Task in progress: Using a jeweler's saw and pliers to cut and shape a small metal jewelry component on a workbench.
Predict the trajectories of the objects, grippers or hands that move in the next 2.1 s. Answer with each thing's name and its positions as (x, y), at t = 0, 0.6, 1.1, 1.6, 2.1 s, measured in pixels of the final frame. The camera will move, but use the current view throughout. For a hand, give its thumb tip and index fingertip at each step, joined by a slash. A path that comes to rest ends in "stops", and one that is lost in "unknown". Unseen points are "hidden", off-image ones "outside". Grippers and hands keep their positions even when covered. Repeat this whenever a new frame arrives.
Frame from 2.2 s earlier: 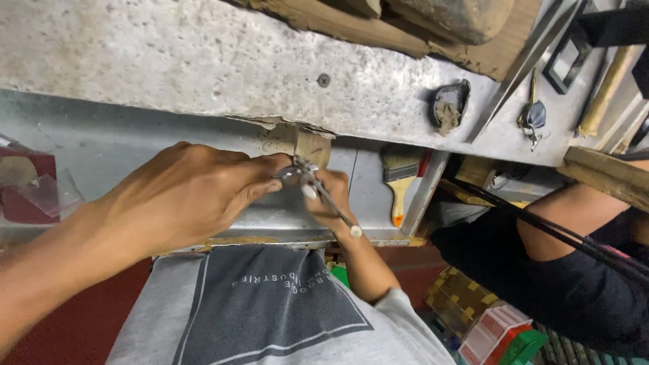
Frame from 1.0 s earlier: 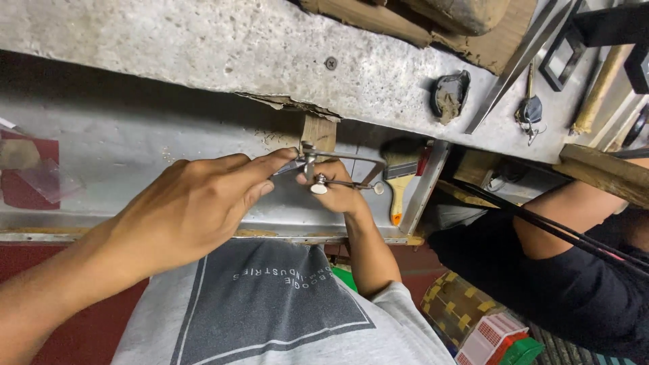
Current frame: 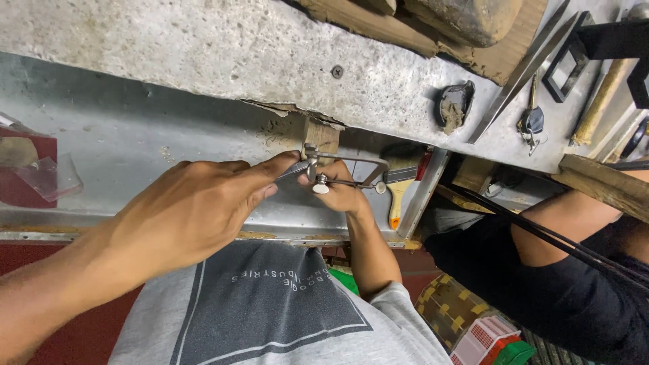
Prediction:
jeweler's saw: (343, 171) (336, 185) (327, 188) (346, 175) (346, 178)
left hand: (264, 192)/(291, 159) (263, 192)/(289, 158) (251, 193)/(290, 160) (268, 188)/(293, 155) (267, 189)/(296, 154)
right hand: (302, 180)/(312, 190) (317, 171)/(313, 180) (302, 165)/(304, 157) (311, 179)/(320, 191) (307, 176)/(315, 190)

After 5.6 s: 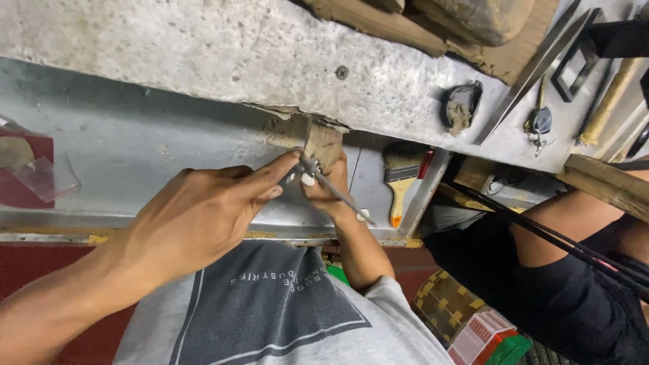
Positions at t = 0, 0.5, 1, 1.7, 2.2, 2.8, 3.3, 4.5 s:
jeweler's saw: (333, 189) (334, 189) (332, 189) (330, 192) (328, 190) (322, 192) (316, 208) (335, 183)
left hand: (265, 201)/(297, 155) (265, 200)/(290, 155) (258, 198)/(292, 155) (264, 201)/(292, 154) (261, 197)/(281, 176) (261, 198)/(287, 167) (261, 201)/(288, 170) (266, 200)/(287, 158)
right hand: (330, 165)/(323, 163) (309, 173)/(314, 180) (304, 171)/(312, 191) (308, 170)/(310, 186) (307, 179)/(301, 178) (303, 172)/(300, 179) (305, 167)/(309, 178) (304, 168)/(320, 188)

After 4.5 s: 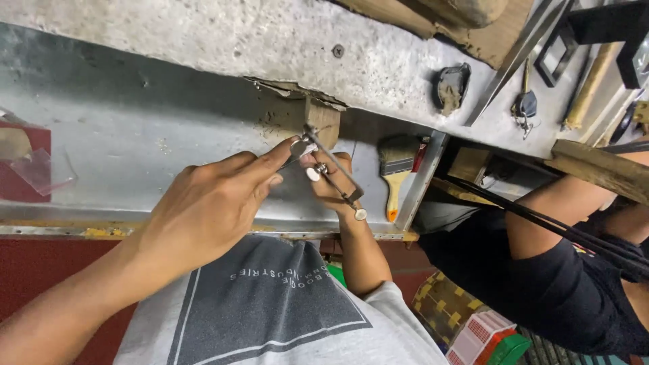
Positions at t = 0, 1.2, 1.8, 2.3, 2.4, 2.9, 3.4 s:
jeweler's saw: (334, 172) (324, 177) (322, 179) (327, 177) (325, 178) (325, 173) (324, 173)
left hand: (270, 184)/(289, 143) (256, 190)/(291, 143) (257, 186)/(292, 139) (267, 182)/(291, 142) (264, 184)/(289, 141) (259, 193)/(288, 144) (262, 191)/(291, 145)

